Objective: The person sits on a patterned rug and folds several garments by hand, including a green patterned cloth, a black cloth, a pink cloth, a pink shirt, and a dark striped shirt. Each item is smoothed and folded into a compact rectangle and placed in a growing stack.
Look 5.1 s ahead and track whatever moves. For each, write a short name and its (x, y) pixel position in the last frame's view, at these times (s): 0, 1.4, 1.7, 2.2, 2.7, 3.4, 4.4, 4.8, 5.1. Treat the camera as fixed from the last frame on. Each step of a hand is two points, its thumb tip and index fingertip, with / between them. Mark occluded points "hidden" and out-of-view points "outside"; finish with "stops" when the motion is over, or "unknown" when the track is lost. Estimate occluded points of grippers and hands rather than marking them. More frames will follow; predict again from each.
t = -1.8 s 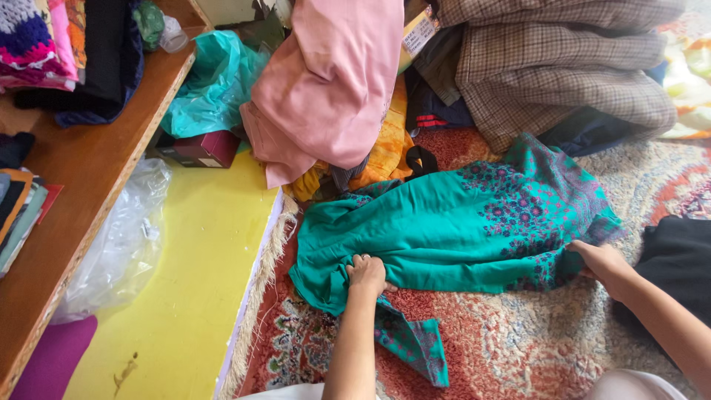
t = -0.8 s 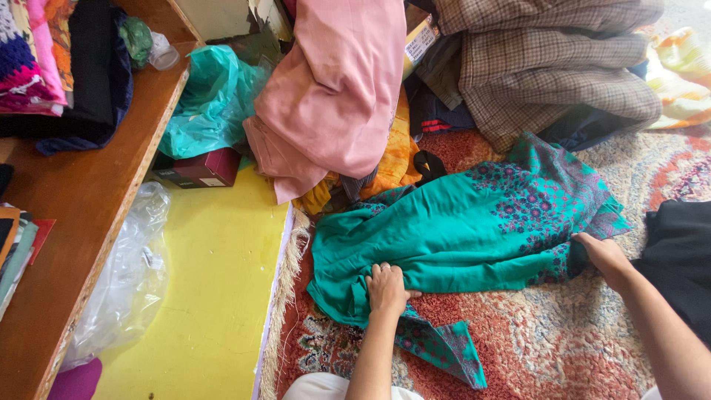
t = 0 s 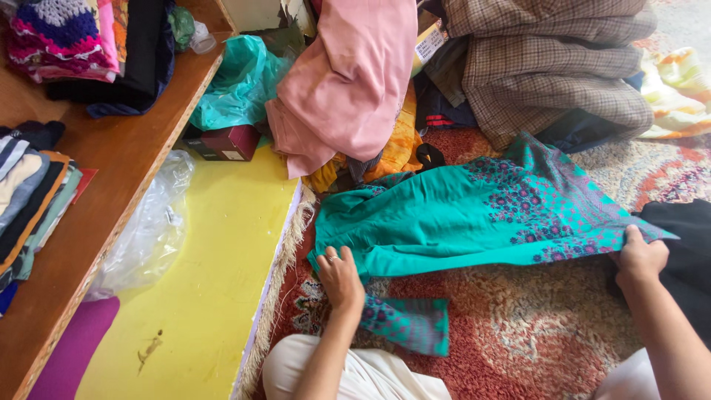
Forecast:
teal floral patterned shirt: (467, 220) (464, 247) (464, 241) (464, 242) (462, 240) (468, 239) (471, 240) (472, 232) (470, 233)
left hand: (342, 263)/(343, 254) (329, 302)/(323, 288) (353, 277)/(350, 263) (418, 305)/(425, 301) (435, 306)/(421, 304) (338, 304)/(313, 281) (373, 239)/(361, 247) (357, 276)/(336, 262) (347, 310)/(332, 285)
right hand: (629, 221)/(627, 225) (644, 209)/(644, 216) (607, 216)/(617, 215) (606, 251)/(604, 250) (549, 246)/(588, 224) (519, 256)/(532, 241) (370, 283)/(373, 266) (445, 258)/(443, 261) (467, 248)/(465, 246)

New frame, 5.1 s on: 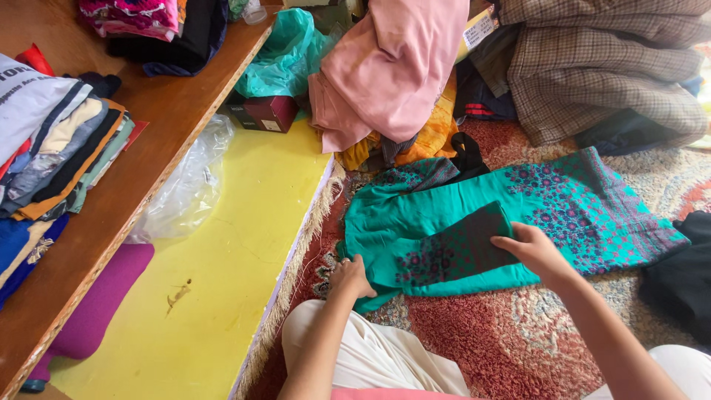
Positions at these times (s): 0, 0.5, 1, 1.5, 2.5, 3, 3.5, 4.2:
teal floral patterned shirt: (502, 226) (506, 227) (503, 230) (502, 230) (502, 233) (502, 236) (504, 246) (511, 251)
left hand: (370, 289)/(356, 264) (364, 298)/(355, 280) (351, 303)/(349, 291) (452, 295)/(416, 250) (417, 210)/(410, 193) (395, 201)/(396, 201) (396, 234)/(392, 233) (430, 249)/(429, 248)
right hand: (497, 240)/(495, 239) (521, 259)/(531, 250) (524, 264)/(534, 248) (498, 261)/(509, 234) (509, 180)/(509, 172) (563, 181)/(564, 182) (660, 202)/(654, 199) (587, 220)/(601, 206)

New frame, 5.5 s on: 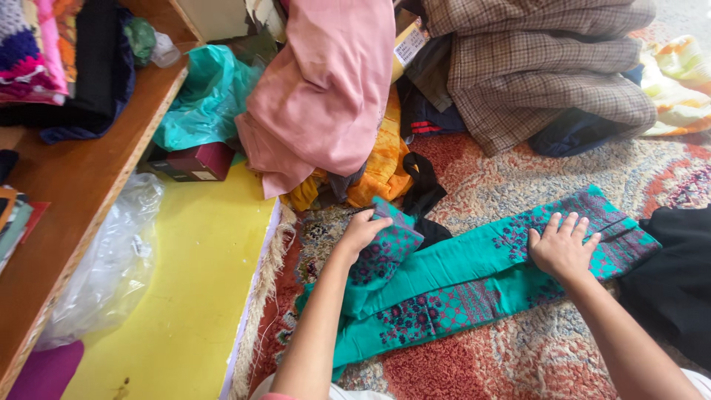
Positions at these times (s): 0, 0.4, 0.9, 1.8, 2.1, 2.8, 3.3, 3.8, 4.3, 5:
teal floral patterned shirt: (478, 278) (483, 292) (473, 298) (474, 280) (478, 282) (469, 285) (468, 285) (463, 283) stops
left hand: (389, 221)/(390, 222) (391, 298)/(406, 275) (333, 382)/(361, 350) (319, 294)/(319, 283) (312, 299)/(311, 290) (420, 299)/(392, 273) (415, 300)/(393, 274) stops
right hand: (531, 230)/(561, 211) (432, 260)/(420, 237) outside/(389, 391) (476, 255)/(475, 250) (476, 257)/(481, 249) (446, 286)/(457, 254) (511, 254)/(529, 226) (573, 223)/(610, 205) (587, 226)/(612, 233) (530, 219)/(546, 214)

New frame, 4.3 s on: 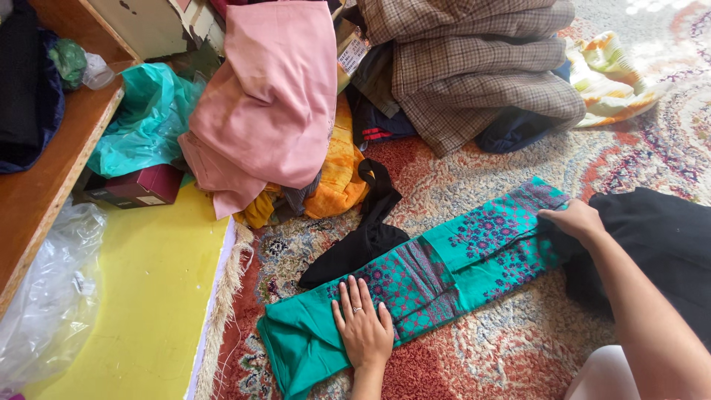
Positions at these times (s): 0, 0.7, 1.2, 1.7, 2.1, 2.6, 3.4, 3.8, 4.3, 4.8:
teal floral patterned shirt: (428, 278) (423, 283) (377, 318) (366, 316) (367, 315) (368, 316) (363, 313) (366, 310) (395, 311) (402, 319)
left hand: (380, 303)/(358, 279) (379, 303)/(357, 279) (386, 280)/(392, 277) (376, 298)/(335, 290) (361, 291)/(364, 290) (390, 301)/(365, 280) (342, 297)/(328, 305) (390, 299)/(363, 284) (409, 293)/(401, 269) (408, 331)/(419, 307)
right hand: (539, 214)/(562, 218) (482, 214)/(497, 208) (390, 308)/(393, 299) (419, 295)/(420, 260) (434, 273)/(441, 249) (410, 296)/(414, 262) (418, 287)/(423, 257) (438, 264)/(454, 262) (421, 274)/(418, 250) (352, 340)/(353, 312)

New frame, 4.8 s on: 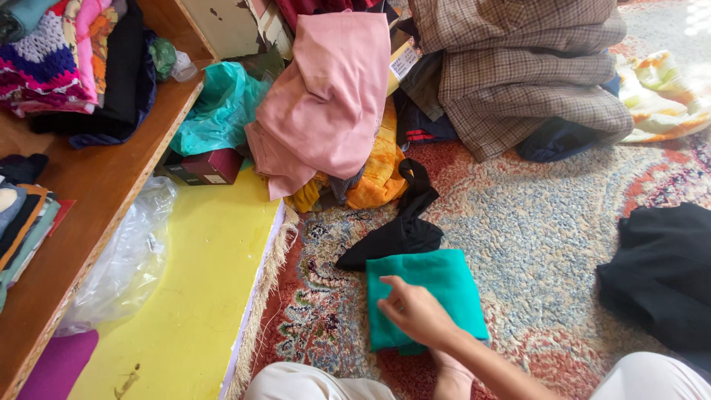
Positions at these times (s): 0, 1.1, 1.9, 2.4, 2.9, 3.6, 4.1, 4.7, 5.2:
teal floral patterned shirt: (427, 298) (438, 294) (430, 291) (446, 284) (441, 283) (454, 285) (484, 279) outside outside
left hand: (431, 312)/(442, 293) (427, 305)/(433, 313) (403, 285)/(434, 272) (369, 279)/(405, 271) (431, 305)/(392, 285) (429, 291)/(395, 287) (447, 268)/(447, 262) (670, 235)/(618, 199) (704, 278)/(706, 238)
right hand: (382, 305)/(384, 283) (454, 278)/(468, 254) (462, 258)/(462, 253) (476, 273)/(472, 258) (456, 269)/(470, 241) (456, 275)/(499, 253) (490, 270)/(488, 265) outside outside

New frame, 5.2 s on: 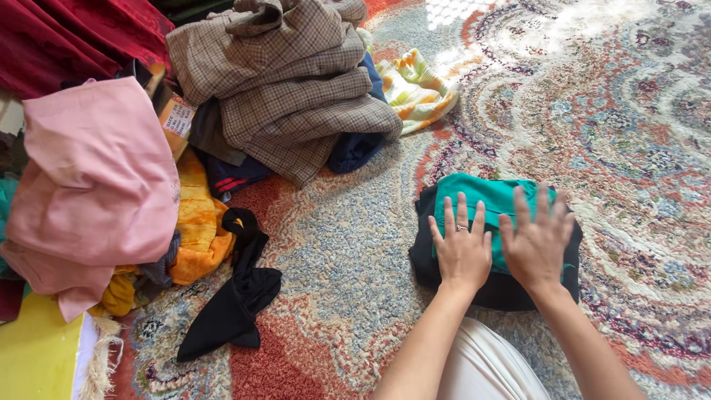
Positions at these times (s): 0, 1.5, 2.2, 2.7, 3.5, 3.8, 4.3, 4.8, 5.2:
teal floral patterned shirt: (497, 220) (474, 233) stops
small black cloth with ties: (233, 304) (260, 335) (292, 362) (306, 375) (269, 266) (248, 213) (282, 307) (314, 330) (316, 309)
left hand: (488, 235)/(476, 203) (293, 342)/(298, 339) (282, 351)/(277, 311) (267, 352)/(253, 354) (117, 265)/(144, 261) (66, 216)/(92, 206) (194, 385)/(210, 391) outside (246, 347)/(225, 340)
right hand: (503, 222)/(521, 194) (315, 295)/(315, 302) (295, 335)/(295, 326) (314, 346)/(316, 320) (352, 204)/(344, 184) (341, 150)/(336, 143) (383, 309)/(362, 295) (398, 316)/(400, 308) (364, 273)/(363, 256)

